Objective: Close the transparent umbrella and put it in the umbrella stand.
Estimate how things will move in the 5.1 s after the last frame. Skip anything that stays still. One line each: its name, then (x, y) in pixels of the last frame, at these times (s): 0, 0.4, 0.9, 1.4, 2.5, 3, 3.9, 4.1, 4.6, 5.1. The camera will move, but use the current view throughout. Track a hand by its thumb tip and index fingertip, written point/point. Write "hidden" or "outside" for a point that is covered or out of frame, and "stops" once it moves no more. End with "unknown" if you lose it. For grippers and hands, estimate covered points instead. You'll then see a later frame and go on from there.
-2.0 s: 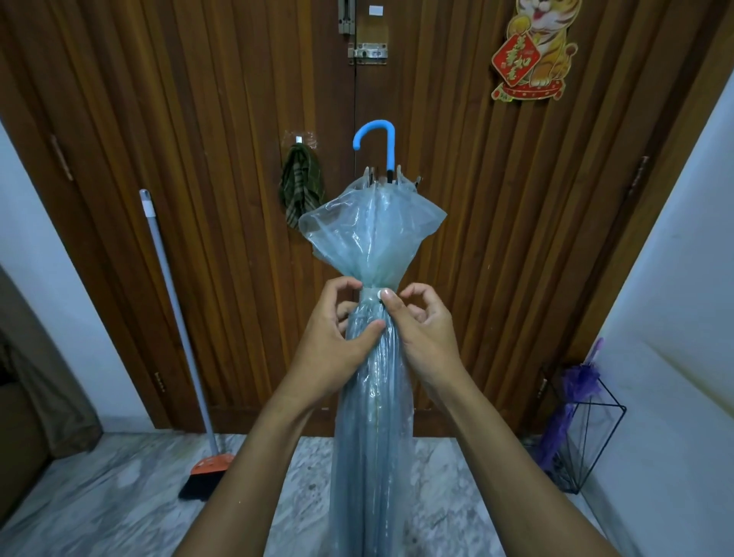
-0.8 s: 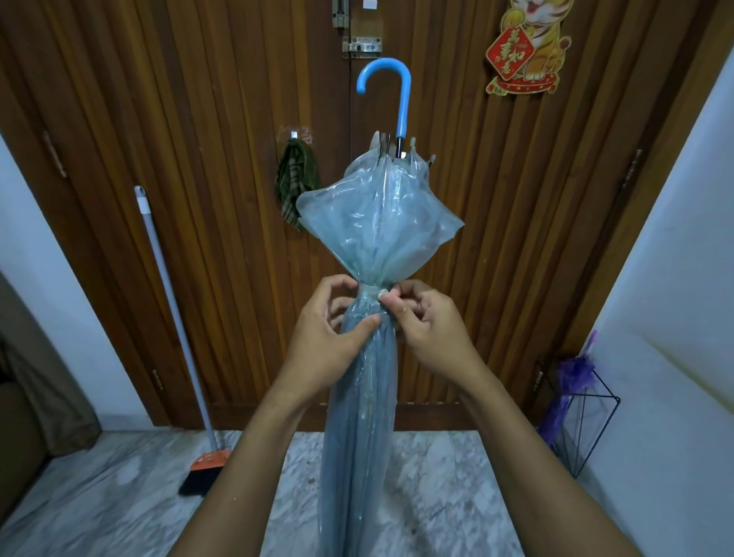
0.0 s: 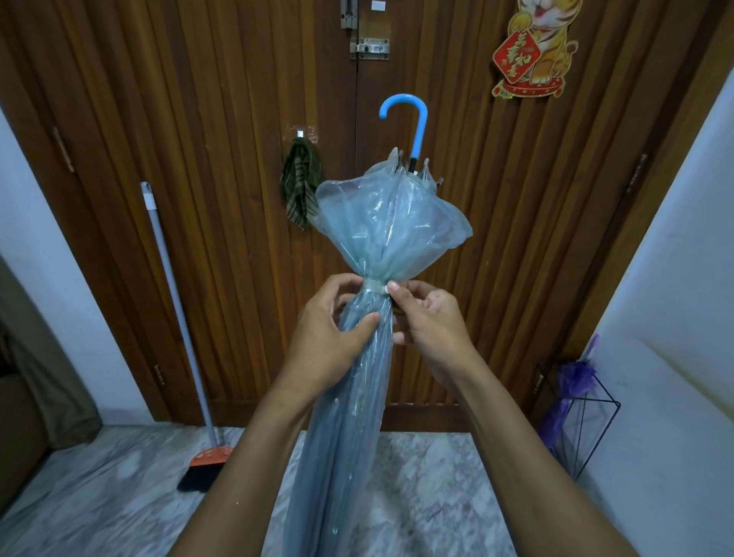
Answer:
transparent umbrella with blue handle: (362, 339) (365, 341) (363, 342) (370, 342) (395, 321) (509, 314) (650, 264) (645, 274) (617, 314) (598, 354)
left hand: (382, 315)/(372, 280) (383, 316)/(374, 280) (376, 321)/(366, 287) (385, 315)/(374, 281) (384, 255)/(378, 261) (491, 311)/(482, 287) (653, 275)/(619, 253) (650, 283)/(614, 262) (630, 320)/(600, 295) (591, 353)/(590, 350)
right hand: (390, 282)/(382, 287) (389, 284)/(375, 283) (381, 290)/(370, 288) (389, 287)/(377, 281) (392, 318)/(396, 282) (505, 305)/(528, 289) (637, 288)/(640, 284) (631, 299)/(631, 304) (608, 338)/(610, 335) (596, 362)/(596, 359)

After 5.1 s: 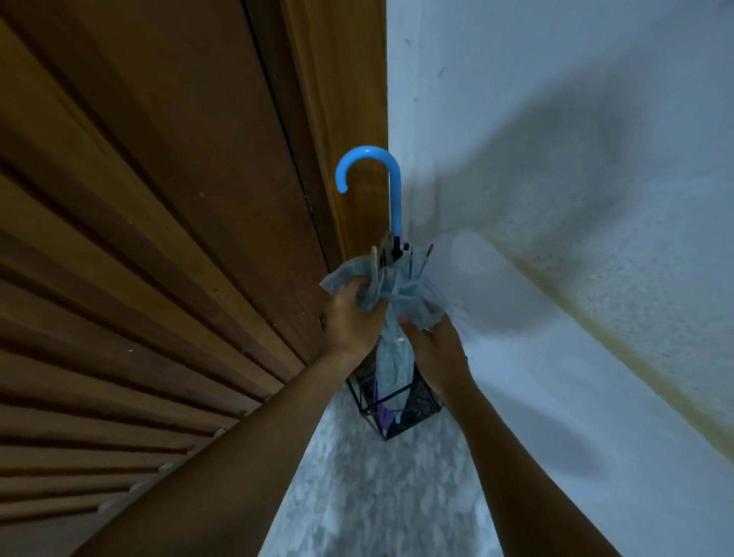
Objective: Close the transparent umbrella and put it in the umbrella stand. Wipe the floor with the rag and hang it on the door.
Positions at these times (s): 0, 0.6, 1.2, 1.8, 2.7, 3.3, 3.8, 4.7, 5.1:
transparent umbrella with blue handle: (397, 310) (405, 340) (404, 345) (421, 315) stops
green striped rag: hidden hidden hidden hidden hidden hidden hidden (356, 540) (416, 492)
left hand: (388, 297)/(385, 293) (398, 333)/(396, 331) (384, 350)/(375, 329) unknown
right hand: (402, 317)/(403, 302) (426, 343)/(423, 335) (408, 351)/(414, 338) unknown

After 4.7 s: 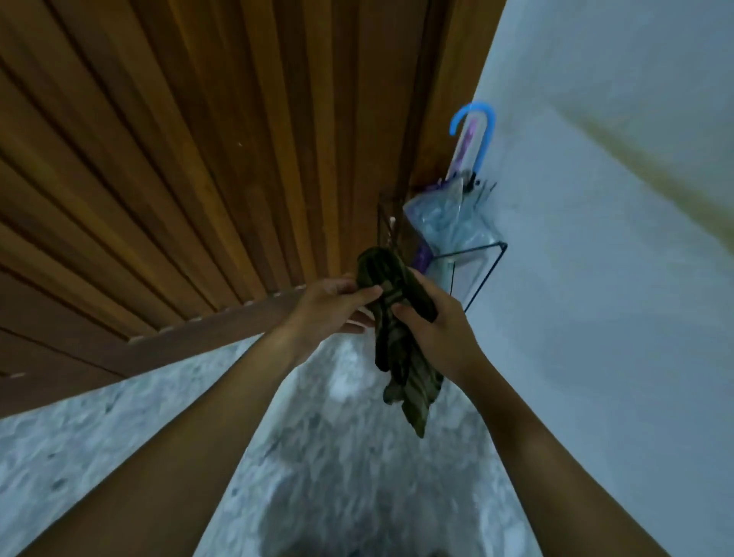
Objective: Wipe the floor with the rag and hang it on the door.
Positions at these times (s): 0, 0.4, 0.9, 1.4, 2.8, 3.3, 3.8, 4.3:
green striped rag: (404, 333) (417, 393) (450, 352) (401, 376) (346, 311) (354, 366) (447, 357) (382, 383)
left hand: (378, 290)/(379, 297) (405, 375)/(399, 379) (385, 391)/(368, 360) (385, 390)/(369, 358) (341, 391)/(326, 352) (341, 390)/(324, 353) (377, 393)/(367, 374) (372, 388)/(366, 384)
right hand: (400, 302)/(394, 270) (416, 381)/(412, 372) (452, 365)/(454, 349) (404, 388)/(401, 373) (350, 319)/(351, 306) (356, 377)/(359, 364) (446, 370)/(451, 360) (384, 392)/(385, 380)

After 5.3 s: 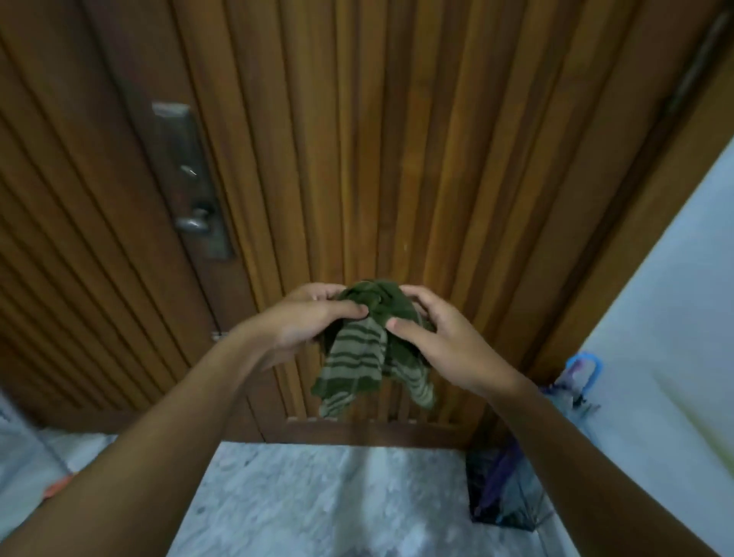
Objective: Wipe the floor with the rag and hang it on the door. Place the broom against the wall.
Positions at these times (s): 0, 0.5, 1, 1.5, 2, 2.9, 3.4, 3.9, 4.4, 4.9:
green striped rag: (372, 345) (70, 235) outside (2, 75) (31, 118) (26, 116) (24, 114) (24, 114) (24, 114) hidden
broom with grey handle: (40, 442) (40, 442) (40, 442) (40, 442) (40, 442) outside outside (18, 220) (373, 334) outside
left hand: (370, 311)/(375, 311) outside outside outside outside outside outside outside outside unknown
right hand: (382, 315)/(381, 293) outside outside outside outside outside outside outside (80, 335)/(115, 303) outside

